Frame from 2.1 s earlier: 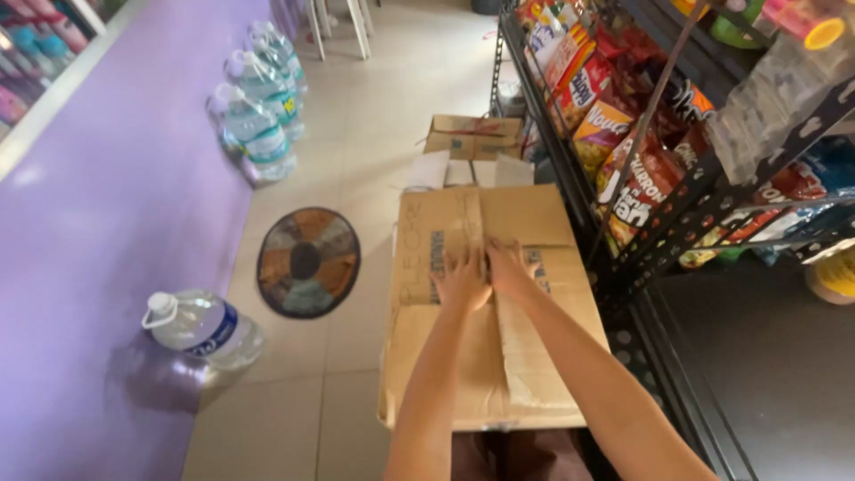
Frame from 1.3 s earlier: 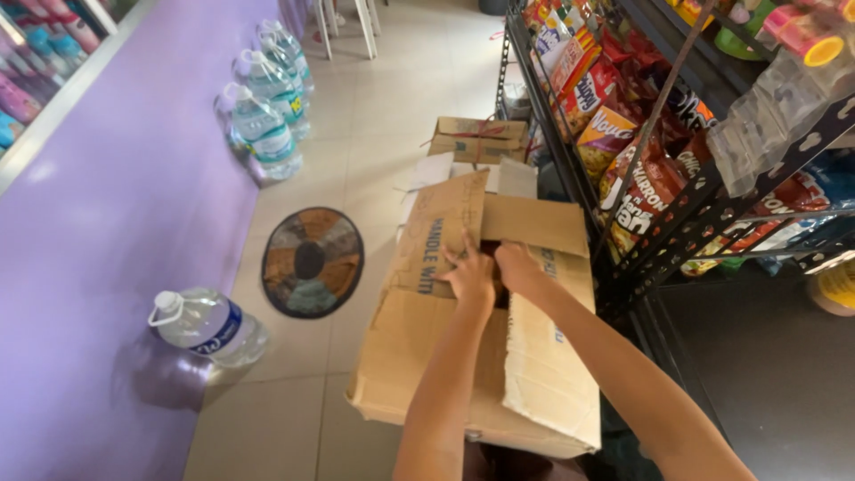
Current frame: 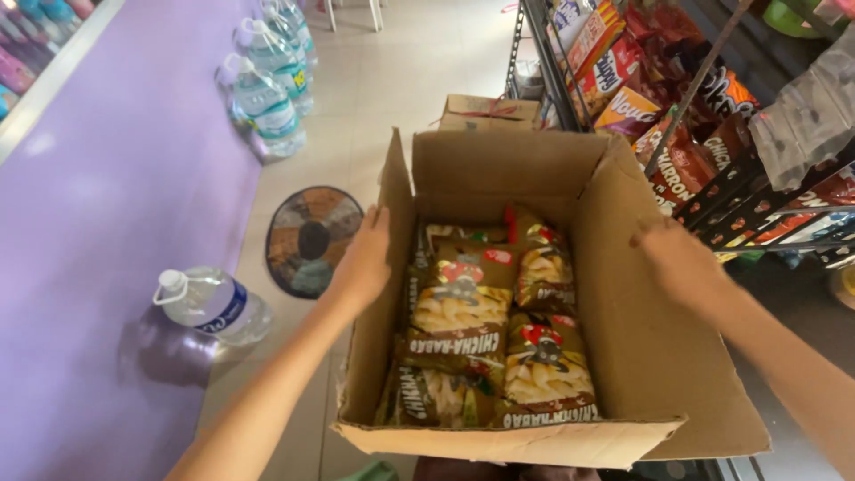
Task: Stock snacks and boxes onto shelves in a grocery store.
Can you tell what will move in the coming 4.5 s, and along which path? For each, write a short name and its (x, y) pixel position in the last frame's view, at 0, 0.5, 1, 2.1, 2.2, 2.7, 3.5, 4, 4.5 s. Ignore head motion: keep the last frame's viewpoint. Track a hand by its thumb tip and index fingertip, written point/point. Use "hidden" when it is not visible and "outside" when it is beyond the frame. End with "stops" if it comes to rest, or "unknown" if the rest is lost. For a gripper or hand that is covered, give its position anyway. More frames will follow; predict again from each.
gold and red Chicha-Rabao snack bag: (461, 305) (461, 305) (461, 305) (422, 279) (402, 265) (487, 259) (468, 273) (454, 244) (505, 268)
left hand: (378, 260)/(389, 214) (433, 442)/(446, 384) (444, 439)/(418, 348) (438, 312)/(417, 298) (417, 300)/(395, 287) (420, 310)/(413, 262) (392, 257)/(363, 240) (435, 266)/(413, 249) (482, 296)/(463, 252)
right hand: (661, 259)/(636, 239) (680, 464)/(589, 380) (550, 375)/(554, 319) (511, 322)/(524, 287) (513, 317)/(513, 292) (518, 305)/(508, 300) (536, 276)/(537, 260) (509, 297)/(515, 267) (559, 285)/(545, 249)

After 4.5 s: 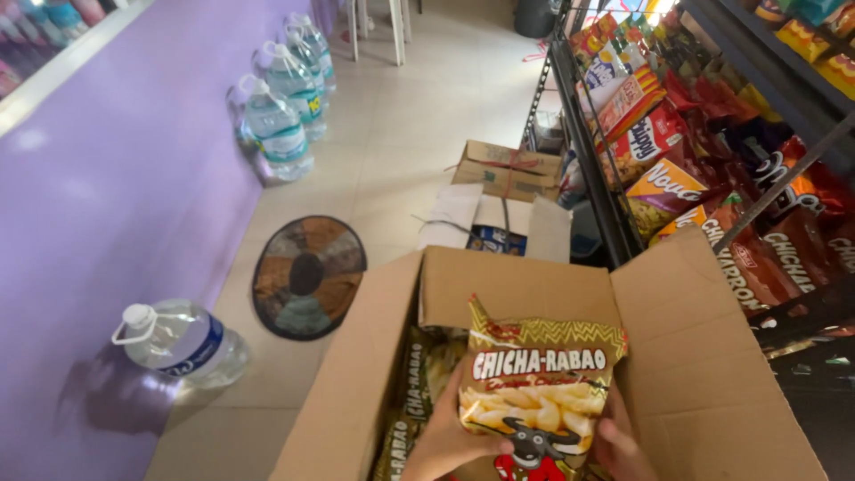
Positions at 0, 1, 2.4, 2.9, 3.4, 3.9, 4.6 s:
gold and red Chicha-Rabao snack bag: (537, 398) (489, 387) outside hidden hidden hidden hidden
left hand: (502, 434)/(478, 354) (464, 371)/(451, 354) outside outside unknown
right hand: (604, 424)/(579, 358) (533, 431)/(540, 361) outside unknown

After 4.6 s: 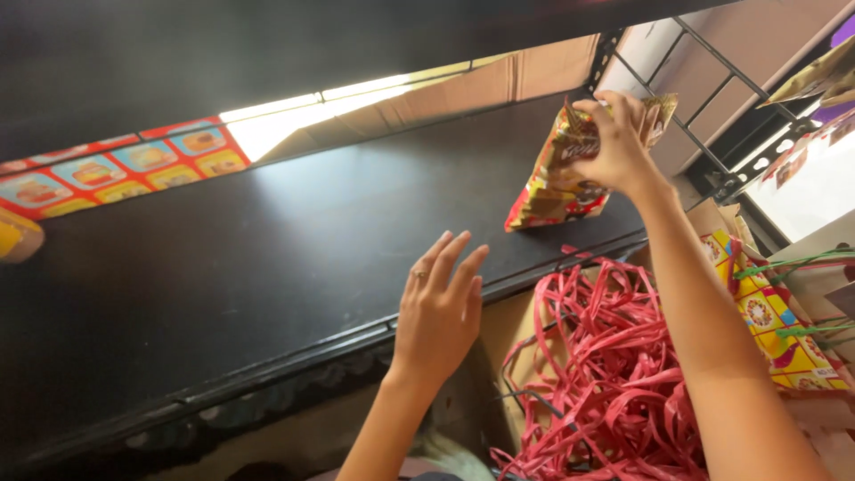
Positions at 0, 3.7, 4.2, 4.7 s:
gold and red Chicha-Rabao snack bag: (581, 167) (564, 117) (546, 112) outside
right hand: (571, 166)/(577, 110) (572, 118)/(561, 127) (529, 113)/(543, 108) (312, 219)/(298, 201)

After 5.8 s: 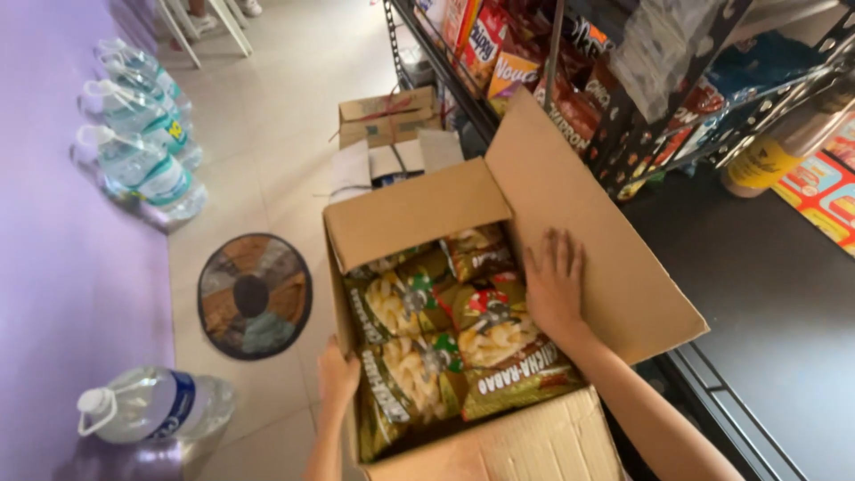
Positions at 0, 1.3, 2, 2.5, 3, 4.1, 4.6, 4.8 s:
large brown cardboard box: (454, 314) (435, 260) (457, 265) (493, 377) outside outside stops
right hand: (534, 282)/(530, 246) (532, 256)/(546, 235) (546, 280)/(572, 272) outside outside outside outside outside

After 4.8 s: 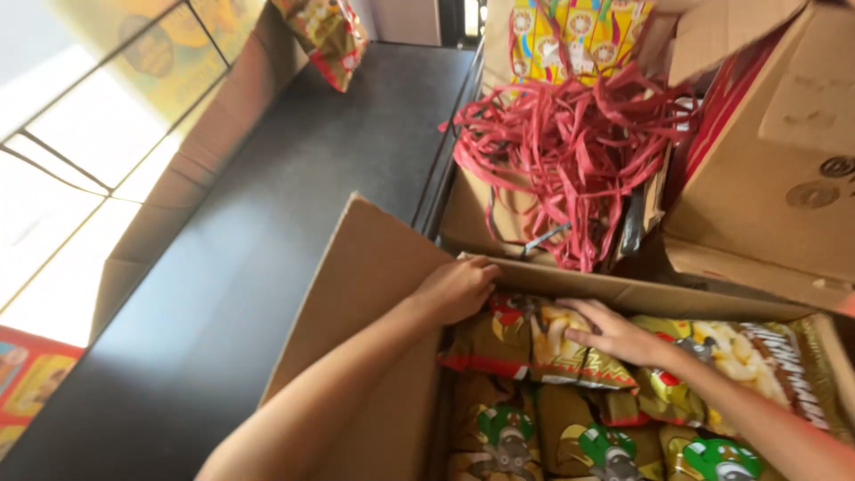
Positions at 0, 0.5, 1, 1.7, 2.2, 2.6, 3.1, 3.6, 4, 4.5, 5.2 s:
gold and red Chicha-Rabao snack bag: (537, 339) (541, 331) (529, 325) (529, 284) (522, 271) (455, 155) (351, 46) (326, 24) (334, 24) (353, 29) (357, 18)
left hand: (492, 283)/(495, 272) (506, 260)/(502, 254) (518, 271)/(530, 283) (511, 274)/(500, 224) (511, 287)/(506, 242) (455, 182)/(443, 161) (375, 80)/(310, 66) (350, 73)/(301, 56) (363, 73)/(318, 60) (378, 78)/(333, 67) (391, 83)/(341, 72)
right hand: (570, 332)/(561, 302) (576, 333)/(569, 298) (603, 324)/(566, 304) (569, 253)/(624, 184) (563, 244)/(592, 195) (517, 236)/(527, 181) (413, 142)/(424, 115) (413, 158)/(404, 146) (415, 177)/(415, 184) (408, 196)/(412, 195) (411, 204)/(416, 201)

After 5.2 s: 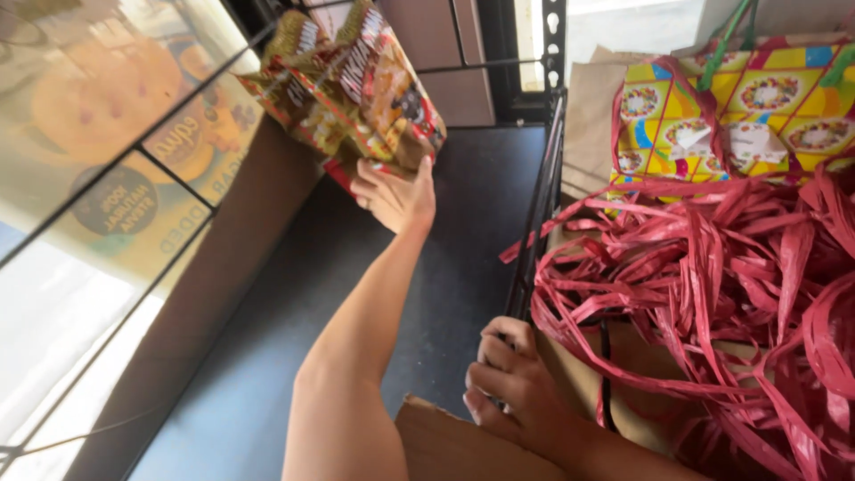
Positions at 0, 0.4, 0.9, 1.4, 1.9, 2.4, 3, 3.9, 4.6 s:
gold and red Chicha-Rabao snack bag: (374, 96) (377, 94) (389, 97) (402, 86) hidden hidden hidden hidden hidden
left hand: (432, 164)/(366, 158) (428, 185)/(445, 149) (425, 162)/(432, 135) (440, 168)/(468, 137) (633, 405)/(652, 380) outside outside outside outside
right hand: (470, 397)/(478, 391) (483, 404)/(487, 397) (487, 400)/(494, 400) (502, 383)/(522, 384) (528, 387)/(522, 365) outside outside outside outside

